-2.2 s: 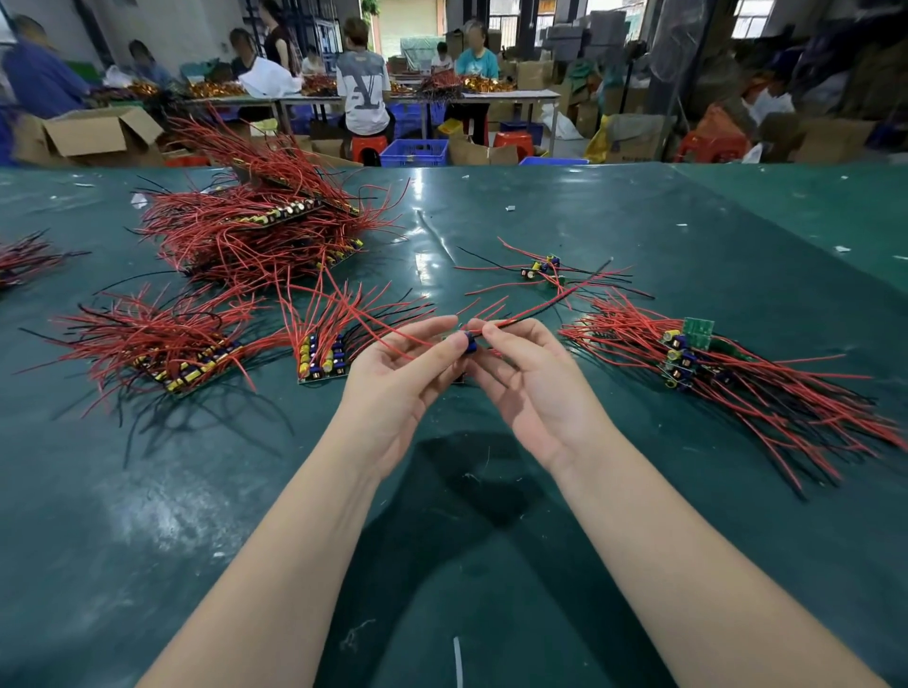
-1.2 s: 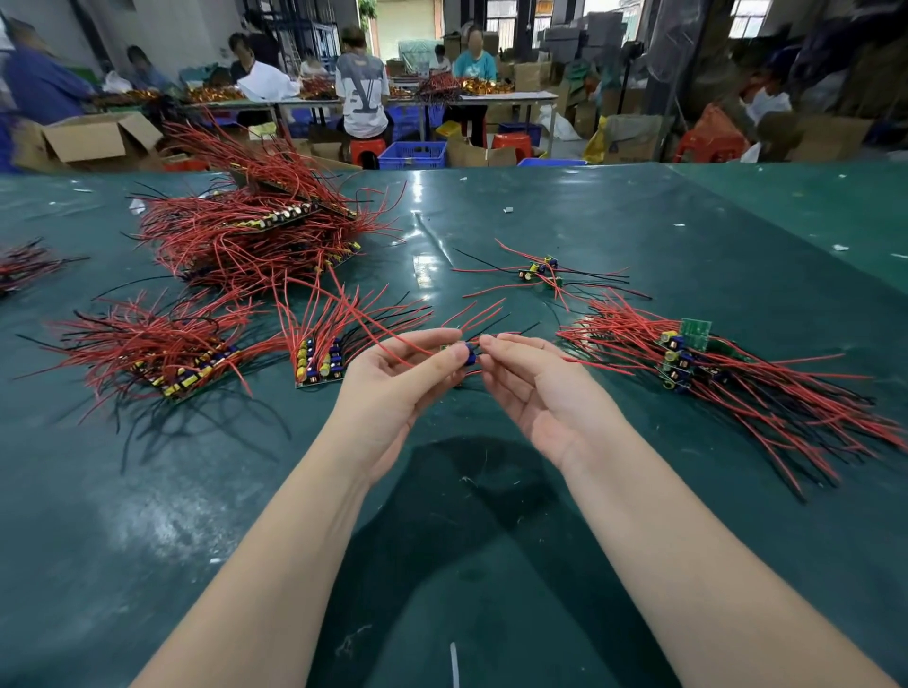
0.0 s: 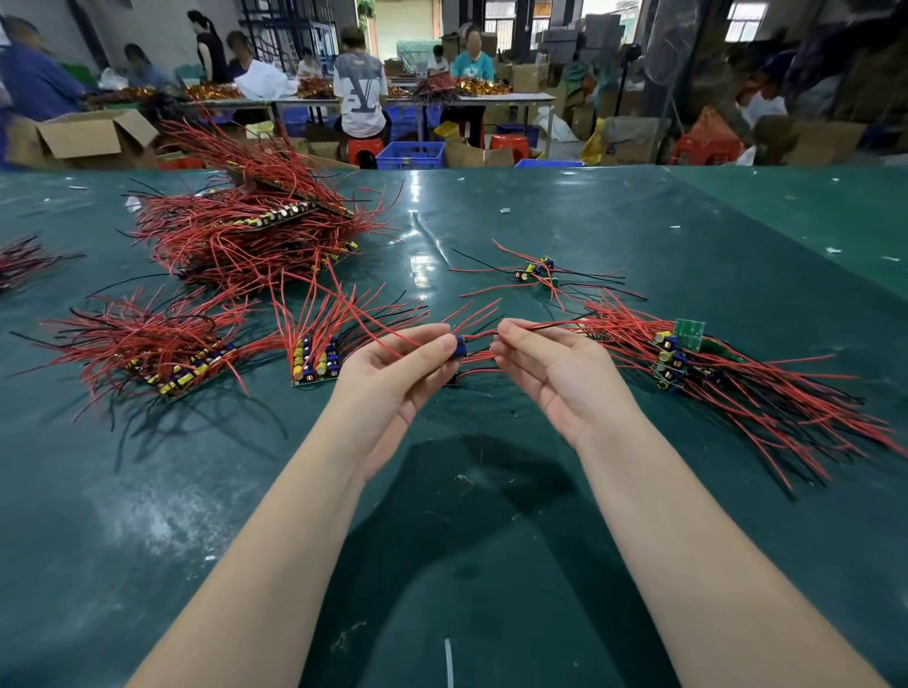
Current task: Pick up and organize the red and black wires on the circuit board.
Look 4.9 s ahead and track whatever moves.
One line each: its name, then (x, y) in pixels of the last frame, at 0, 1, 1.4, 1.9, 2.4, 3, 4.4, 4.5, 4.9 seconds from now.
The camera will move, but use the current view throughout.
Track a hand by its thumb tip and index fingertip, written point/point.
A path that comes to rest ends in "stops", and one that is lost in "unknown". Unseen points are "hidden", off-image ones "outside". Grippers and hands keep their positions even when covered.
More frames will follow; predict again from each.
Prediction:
small circuit board with red and black wires: (457, 346) (423, 344) (416, 341) (406, 339) (412, 327) (411, 328) (441, 344) (447, 344) (451, 345)
left hand: (445, 346)/(446, 331) (417, 339)/(411, 330) (409, 338)/(403, 327) (400, 337)/(397, 324) (406, 321)/(414, 294) (405, 323)/(414, 294) (433, 342)/(429, 329) (444, 348)/(445, 336) (431, 343)/(440, 332)
right hand: (498, 330)/(503, 326) (543, 309)/(544, 307) (544, 306)/(541, 309) (536, 310)/(534, 319) (515, 335)/(513, 343) (534, 311)/(528, 319) (473, 338)/(460, 332) (448, 356)/(443, 342) (455, 351)/(462, 337)

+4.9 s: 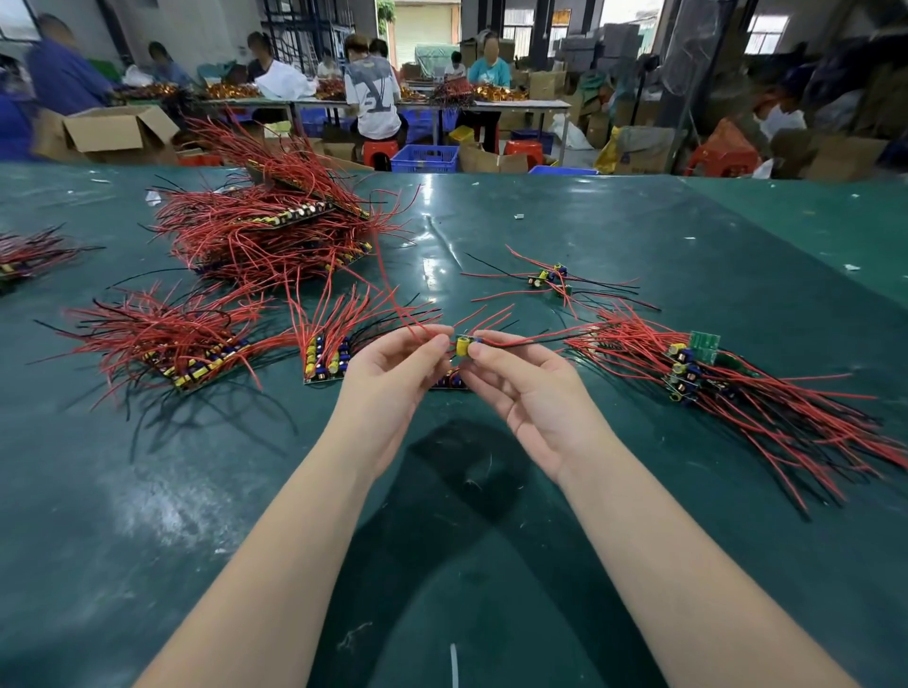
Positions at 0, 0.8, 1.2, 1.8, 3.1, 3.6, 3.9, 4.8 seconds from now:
small circuit board with red and black wires: (464, 346) (467, 342) (461, 350) (465, 350) (431, 378) (433, 375) (463, 356) (474, 346)
left hand: (444, 343)/(453, 333) (442, 337)/(442, 328) (433, 337)/(435, 329) (426, 331)/(431, 323) (346, 353)/(364, 344) (357, 340)/(355, 325) (353, 324)/(375, 316) (432, 332)/(441, 326)
right hand: (467, 353)/(475, 338) (470, 346)/(474, 340) (464, 355)/(472, 349) (467, 353)/(473, 345) (427, 393)/(431, 381) (439, 381)/(449, 373) (465, 353)/(461, 353) (479, 343)/(476, 342)

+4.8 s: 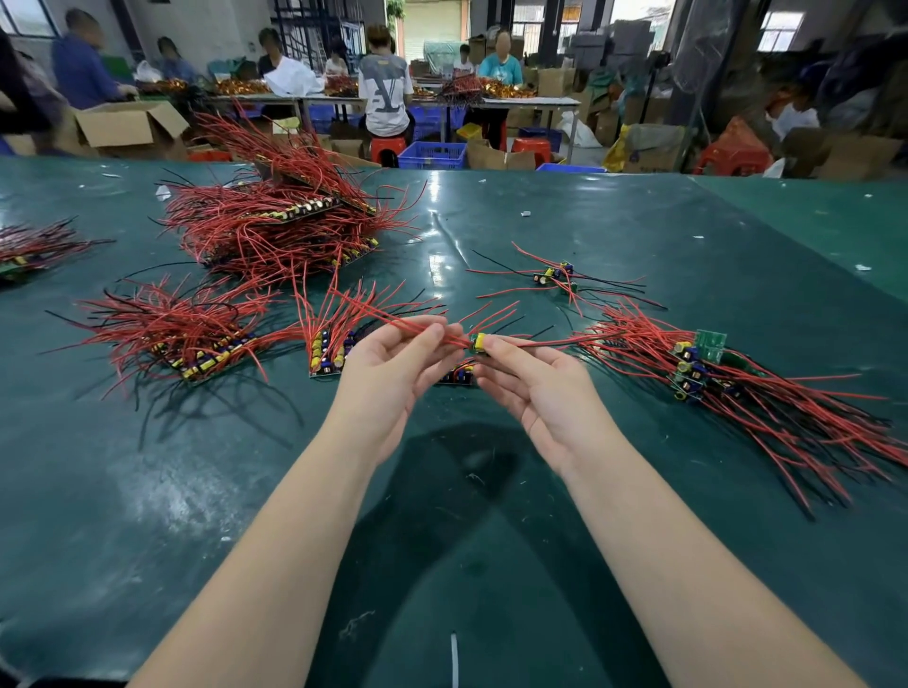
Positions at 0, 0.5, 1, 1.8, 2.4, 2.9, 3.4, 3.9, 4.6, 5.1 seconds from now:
small circuit board with red and black wires: (478, 343) (472, 342) (474, 341) (477, 342) (476, 341) (469, 335) (454, 343) (458, 342) (465, 344) (467, 343)
left hand: (436, 329)/(445, 323) (408, 314)/(436, 314) (374, 311)/(394, 309) (327, 318)/(367, 302) (420, 322)/(444, 319) (408, 323)/(426, 320) (418, 322)/(432, 323) (451, 334)/(449, 327) (459, 344)/(452, 313) (458, 344)/(455, 315)
right hand: (483, 340)/(480, 339) (476, 340)/(476, 338) (479, 341)/(480, 338) (479, 343)/(481, 340) (480, 343)/(483, 337) (503, 330)/(497, 334) (481, 347)/(487, 333) (483, 348)/(487, 341) (492, 348)/(492, 341) (492, 350)/(488, 345)

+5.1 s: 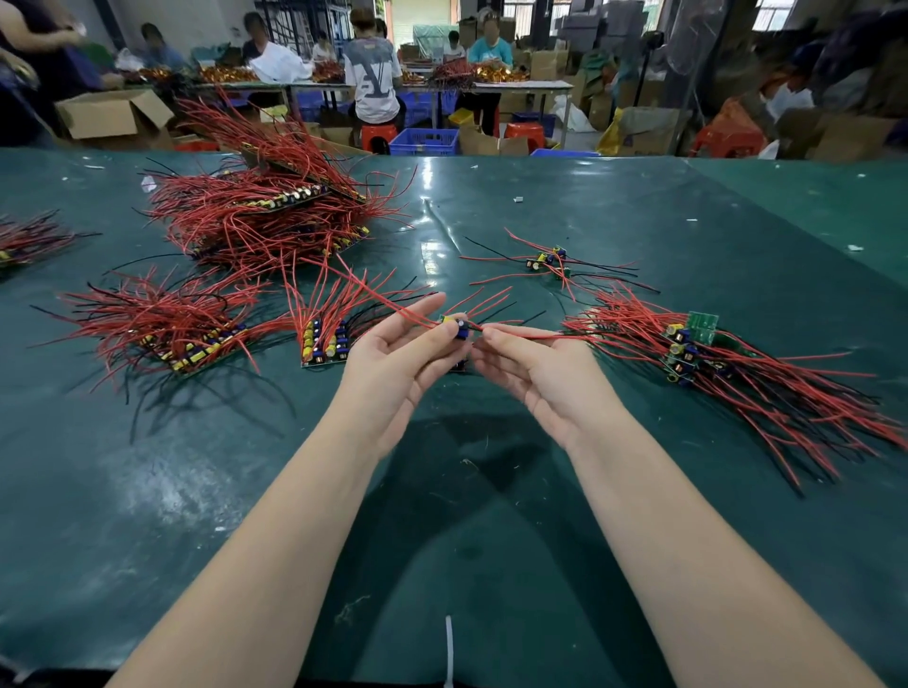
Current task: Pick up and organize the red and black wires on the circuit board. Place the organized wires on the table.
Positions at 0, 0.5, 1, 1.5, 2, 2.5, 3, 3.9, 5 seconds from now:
small circuit board with red and black wires: (457, 328) (461, 328) (499, 314) (689, 316) (693, 322) (701, 319) (701, 332) stops
strip of wired circuit boards: (458, 365) (458, 365) (458, 365) (458, 365) (458, 365) (449, 362) (456, 323) (480, 359) (497, 366)
left hand: (449, 330)/(446, 301) (390, 299)/(410, 293) (382, 295)/(410, 292) (390, 317)/(424, 312) (394, 347)/(412, 327) (442, 368)/(442, 354) (446, 339)/(427, 315) (481, 361)/(472, 342) (359, 293)/(365, 297)
right hand: (484, 335)/(479, 331) (516, 317)/(498, 317) (480, 322)/(477, 323) (659, 315)/(663, 310) (675, 319)/(656, 315) (663, 323)/(679, 297) (495, 340)/(494, 358) (482, 357)/(483, 349) (487, 355)/(492, 359)

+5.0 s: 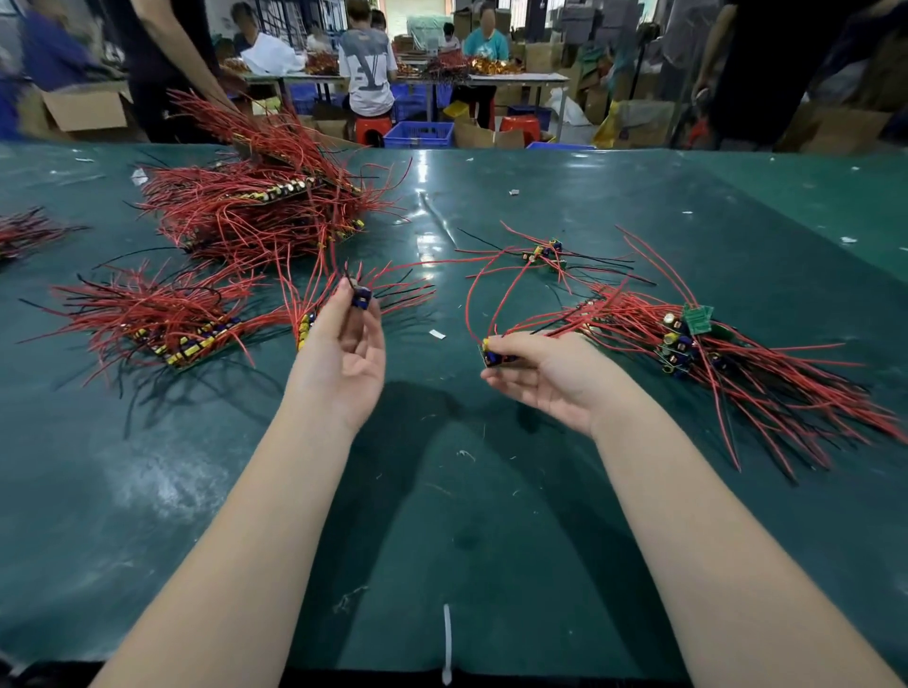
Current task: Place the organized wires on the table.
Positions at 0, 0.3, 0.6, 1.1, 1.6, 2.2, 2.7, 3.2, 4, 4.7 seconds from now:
strip of wired circuit boards: (492, 353) (475, 374) (485, 367) (473, 367) stops
small circuit board with red and black wires: (360, 298) (387, 298) (323, 270) (443, 315) (459, 329) (462, 327) (461, 318) (465, 306) (455, 319) (462, 318)
left hand: (355, 283)/(360, 287) (381, 289)/(383, 285) (324, 264)/(328, 261) (434, 311)/(434, 302) (455, 331)/(458, 324) (453, 321)/(454, 316) (446, 311)/(455, 308) (449, 311)/(456, 299) (449, 310)/(459, 308) (447, 315)/(458, 308)
right hand: (483, 345)/(488, 348) (466, 381)/(465, 381) (487, 357)/(484, 355) (460, 342)/(460, 310) (460, 331)/(458, 320) (474, 321)/(472, 317) (476, 314)/(472, 306) (476, 308)/(486, 305) (479, 328)/(487, 314) (481, 315)/(484, 306)

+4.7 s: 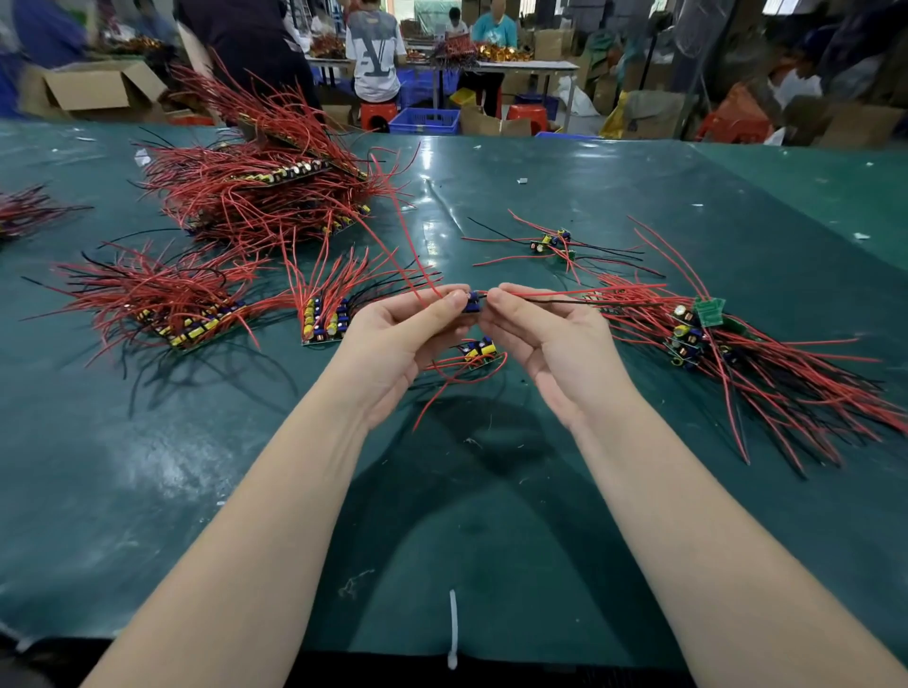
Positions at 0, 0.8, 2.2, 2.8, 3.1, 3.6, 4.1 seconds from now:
small circuit board with red and black wires: (471, 302) (462, 312) (459, 297) (450, 296) (456, 302) (461, 305) (466, 314)
left hand: (456, 300)/(468, 293) (458, 314)/(468, 308) (458, 301)/(465, 293) (450, 300)/(452, 293) (456, 307)/(460, 300) (459, 309)/(466, 302) (469, 321)/(471, 309)
right hand: (491, 300)/(494, 291) (491, 308)/(499, 301) (499, 294)/(502, 288) (502, 282)/(501, 284) (494, 297)/(497, 291) (494, 299)/(500, 296) (491, 304)/(508, 296)

